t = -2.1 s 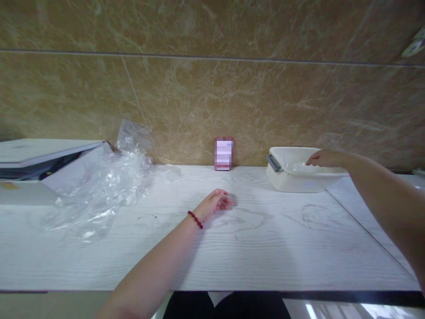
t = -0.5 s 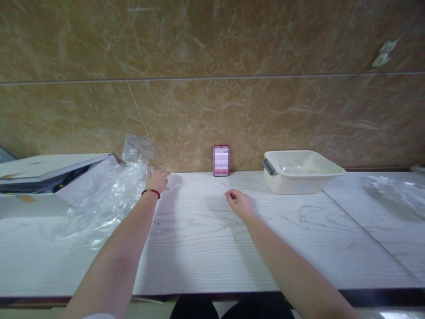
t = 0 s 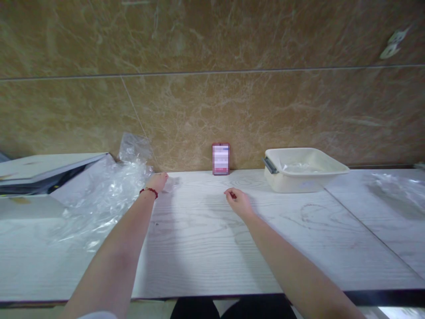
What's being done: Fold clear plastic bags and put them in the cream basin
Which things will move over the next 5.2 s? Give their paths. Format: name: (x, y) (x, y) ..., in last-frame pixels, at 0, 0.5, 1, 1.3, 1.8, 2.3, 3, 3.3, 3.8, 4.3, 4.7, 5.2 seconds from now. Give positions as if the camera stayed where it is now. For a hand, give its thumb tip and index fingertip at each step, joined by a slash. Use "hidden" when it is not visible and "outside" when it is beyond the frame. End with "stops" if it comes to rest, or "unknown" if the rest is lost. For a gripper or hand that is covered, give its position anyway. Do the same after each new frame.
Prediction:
clear plastic bag: (161, 183) (157, 178) (164, 179) (181, 176) (218, 202) (225, 206) (211, 188) (208, 191) (221, 213) (231, 229) stops
left hand: (167, 178)/(167, 179) (162, 170)/(162, 167) (168, 170)/(165, 176) (181, 169)/(179, 172) (217, 190)/(215, 192) (219, 193)/(217, 197) (187, 180)/(188, 181) (176, 178)/(177, 180) (197, 187)/(198, 191) (205, 186)/(207, 189) (206, 189)/(206, 191) (204, 188)/(204, 187)
right hand: (228, 194)/(225, 195) (228, 194)/(225, 195) (227, 194)/(224, 196) (226, 194)/(224, 196) (221, 196)/(223, 187) (224, 194)/(223, 197) (232, 189)/(228, 191) (229, 194)/(225, 195) (226, 197)/(227, 184) (228, 192)/(227, 189) (235, 186)/(231, 190) (236, 184)/(234, 186)

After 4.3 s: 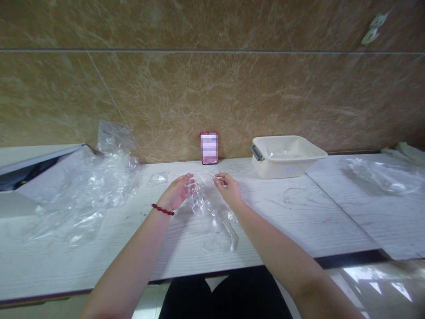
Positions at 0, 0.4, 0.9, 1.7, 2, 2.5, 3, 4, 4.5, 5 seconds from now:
clear plastic bag: (212, 211) (212, 212) (213, 212) (213, 157) (214, 160) (217, 160) (222, 160) (231, 152) (228, 198) (222, 210)
left hand: (192, 175)/(194, 177) (194, 177)/(193, 179) (192, 176)/(192, 176) (208, 155)/(190, 139) (205, 154)/(199, 155) (199, 164)/(199, 160) (215, 155)/(207, 143) (216, 148)/(214, 147) (215, 215)/(218, 215) (212, 243)/(214, 243)
right hand: (215, 180)/(215, 177) (222, 173)/(219, 178) (223, 172)/(222, 174) (230, 137)/(229, 141) (231, 142)/(230, 145) (240, 139)/(239, 143) (238, 139)/(238, 143) (234, 148)/(244, 138) unknown

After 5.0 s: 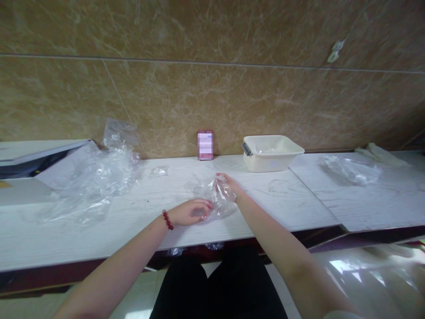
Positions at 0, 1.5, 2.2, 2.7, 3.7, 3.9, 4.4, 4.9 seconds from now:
clear plastic bag: (215, 195) (211, 193) (211, 196) (197, 188) (210, 198) stops
left hand: (207, 218)/(209, 219) (197, 216)/(198, 218) (195, 215)/(198, 215) (172, 187)/(170, 187) (196, 216)/(197, 218) (196, 223)/(199, 223) (213, 213)/(212, 199) (208, 215)/(207, 195)
right hand: (217, 181)/(218, 176) (228, 180)/(220, 171) (220, 181)/(218, 179) (218, 186)/(216, 177) (226, 203)/(220, 199) (231, 206)/(225, 207) (213, 205)/(213, 192) (207, 207)/(209, 190)

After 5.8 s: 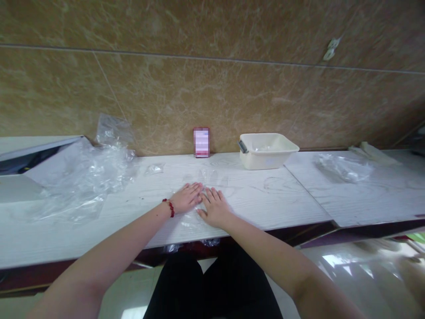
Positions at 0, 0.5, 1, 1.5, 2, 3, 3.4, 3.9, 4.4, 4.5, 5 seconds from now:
left hand: (201, 200)/(204, 188) (206, 190)/(212, 182) (205, 177)/(206, 168) (219, 183)/(223, 175) (214, 169)/(215, 160) (196, 217)/(188, 194) (170, 195)/(165, 193) (173, 191)/(167, 190) (173, 190)/(168, 191) (172, 190)/(170, 191) (180, 191)/(174, 183)

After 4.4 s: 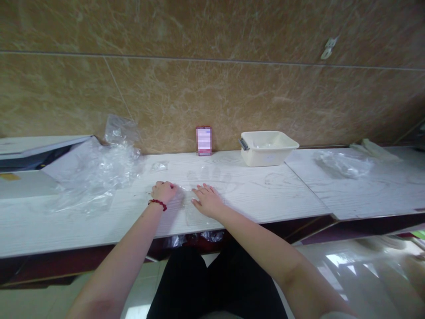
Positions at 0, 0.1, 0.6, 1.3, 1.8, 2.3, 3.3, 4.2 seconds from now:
left hand: (177, 186)/(172, 187) (177, 186)/(174, 187) (184, 186)/(179, 179) (185, 192)/(187, 188) (188, 198)/(193, 192) (191, 201)/(194, 192) stops
right hand: (192, 201)/(193, 190) (194, 199)/(195, 189) (194, 195)/(191, 190) (200, 195)/(197, 196) (203, 196)/(199, 197) (201, 203)/(196, 195) (205, 193)/(203, 192) (206, 199)/(205, 193)

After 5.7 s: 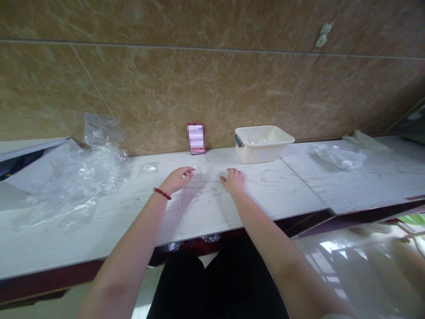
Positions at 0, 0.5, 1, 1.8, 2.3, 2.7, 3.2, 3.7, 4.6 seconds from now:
left hand: (193, 174)/(194, 172) (203, 180)/(204, 177) (206, 178)/(206, 172) (209, 174)/(211, 176) (206, 181)/(209, 178) (204, 182)/(206, 177) (205, 184)/(205, 180) (201, 182)/(201, 177) (180, 232)/(184, 232)
right hand: (223, 177)/(228, 171) (221, 174)/(221, 174) (217, 180)/(215, 169) (214, 184)/(210, 172) (218, 182)/(216, 179) (217, 187)/(215, 182) (217, 190)/(215, 184) stops

